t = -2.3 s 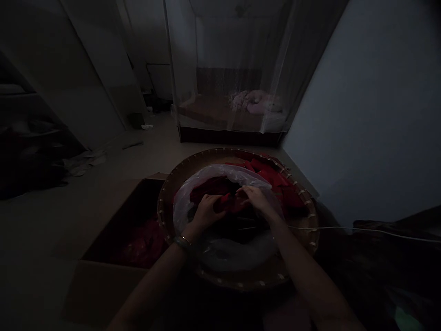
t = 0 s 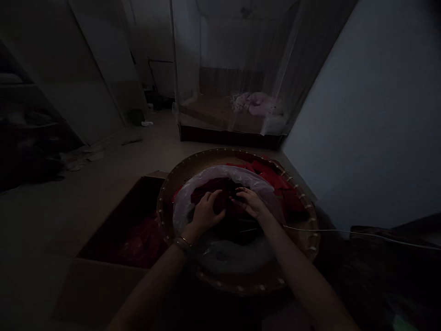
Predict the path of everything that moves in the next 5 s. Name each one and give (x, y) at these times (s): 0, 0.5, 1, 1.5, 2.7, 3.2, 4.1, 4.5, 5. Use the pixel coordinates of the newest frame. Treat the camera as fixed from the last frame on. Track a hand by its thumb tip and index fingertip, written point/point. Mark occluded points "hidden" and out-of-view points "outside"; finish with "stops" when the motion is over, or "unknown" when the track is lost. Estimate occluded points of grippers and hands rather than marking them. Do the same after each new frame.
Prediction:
left hand: (223, 210)/(222, 191) (224, 211)/(226, 195) (219, 204)/(226, 198) (218, 206)/(224, 207) (224, 209)/(227, 209) (223, 208)/(225, 209) (219, 206)/(221, 206) (222, 206)/(224, 206) (217, 204)/(220, 202)
right hand: (236, 195)/(237, 190) (242, 188)/(235, 188) (242, 193)/(236, 189) (238, 202)/(231, 195) (232, 208)/(229, 199) (230, 205)/(225, 202) (228, 216)/(226, 209) (234, 206)/(229, 205) (230, 225)/(221, 224)

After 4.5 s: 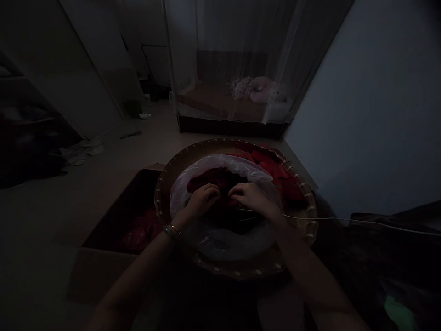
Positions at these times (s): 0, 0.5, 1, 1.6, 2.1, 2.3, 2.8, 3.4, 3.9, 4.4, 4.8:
right hand: (231, 196)/(226, 196) (228, 215)/(219, 214) (219, 218)/(210, 213) (220, 217)/(217, 214) (230, 189)/(229, 188) (223, 187)/(221, 186) (226, 193)/(221, 190) (225, 198)/(220, 197) (224, 192)/(219, 191) (221, 194)/(216, 193) (227, 194)/(219, 194)

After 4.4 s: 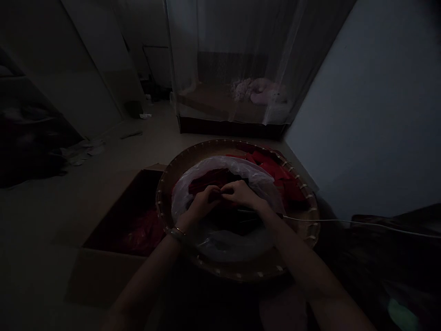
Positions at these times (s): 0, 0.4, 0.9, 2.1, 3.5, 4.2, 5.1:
red pouch with gold print: (220, 199) (222, 199) (222, 201) (225, 208) (227, 198) (238, 209) (235, 205)
black corded heat sealer: (259, 215) (259, 215) (259, 215) (259, 215) (262, 198) (257, 189) (255, 190)
left hand: (219, 200)/(220, 190) (220, 201)/(221, 191) (220, 200)/(223, 197) (227, 195)/(224, 196) (230, 213)/(231, 202) (239, 229)/(241, 220) (237, 213)/(236, 217)
right hand: (223, 195)/(218, 193) (229, 195)/(221, 195) (229, 199)/(222, 201) (227, 191)/(228, 191) (255, 207)/(252, 193) (246, 195)/(245, 189) (245, 195)/(245, 190)

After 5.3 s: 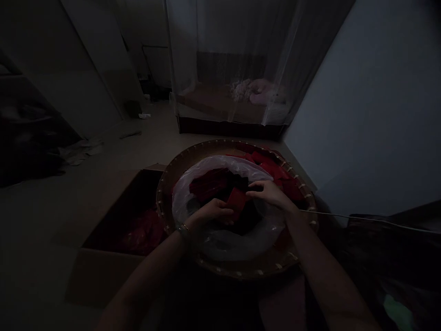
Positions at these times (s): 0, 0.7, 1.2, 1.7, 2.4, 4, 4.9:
red pouch with gold print: (235, 203) (225, 192) (229, 204) hidden hidden hidden hidden
red pouch with gold print: hidden hidden hidden hidden hidden (223, 178) (226, 187)
black corded heat sealer: (255, 189) (256, 206) (264, 212) stops
left hand: (237, 212)/(235, 216) (226, 204)/(225, 206) (228, 211)/(226, 214) (193, 179)/(200, 175) (224, 194)/(225, 183) (227, 182)/(226, 176) (224, 193)/(230, 189)
right hand: (246, 194)/(246, 189) (252, 215)/(248, 203) (232, 182)/(234, 189) (239, 181)/(233, 185) (243, 189)/(235, 187) (233, 189)/(235, 188) (232, 189)/(226, 178)

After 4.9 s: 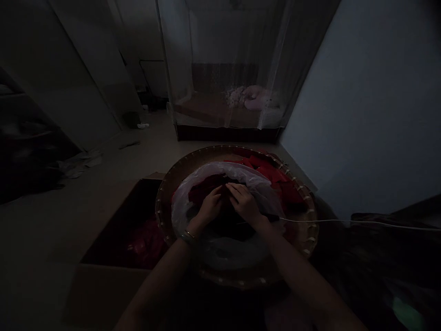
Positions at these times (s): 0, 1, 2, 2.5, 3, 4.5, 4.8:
red pouch with gold print: (225, 193) (226, 200) (229, 200) (227, 200) (226, 203) (209, 196) (209, 197)
left hand: (222, 199)/(228, 195) (222, 201)/(228, 199) (220, 192)/(222, 191) (215, 189)/(219, 190) (223, 211)/(227, 195) (212, 200)/(208, 189) (212, 200)/(209, 188)
right hand: (230, 195)/(224, 184) (226, 199)/(227, 198) (233, 195)/(229, 194) (235, 192)/(230, 194) (229, 202)/(222, 202) (217, 232)/(205, 216) (217, 226)/(204, 212)

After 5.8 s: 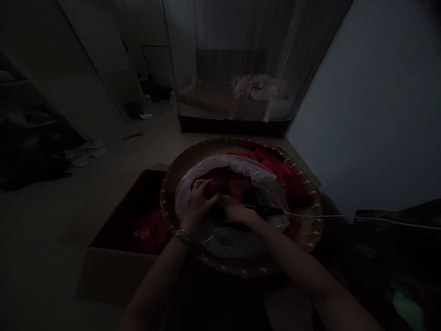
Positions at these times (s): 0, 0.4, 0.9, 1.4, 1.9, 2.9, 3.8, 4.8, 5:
red pouch with gold print: (213, 188) (213, 188) (213, 188) (214, 188) (215, 187) (214, 188) (218, 190) (219, 195) (219, 195)
left hand: (217, 192)/(213, 180) (217, 192)/(213, 180) (217, 192)/(213, 180) (217, 192)/(213, 181) (218, 192)/(214, 181) (217, 192)/(214, 181) (220, 195)/(218, 183) (224, 202)/(223, 188) (224, 201)/(223, 188)
right hand: (222, 218)/(211, 203) (226, 213)/(220, 204) (225, 216)/(218, 204) (228, 201)/(224, 194) (242, 186)/(241, 187) unknown

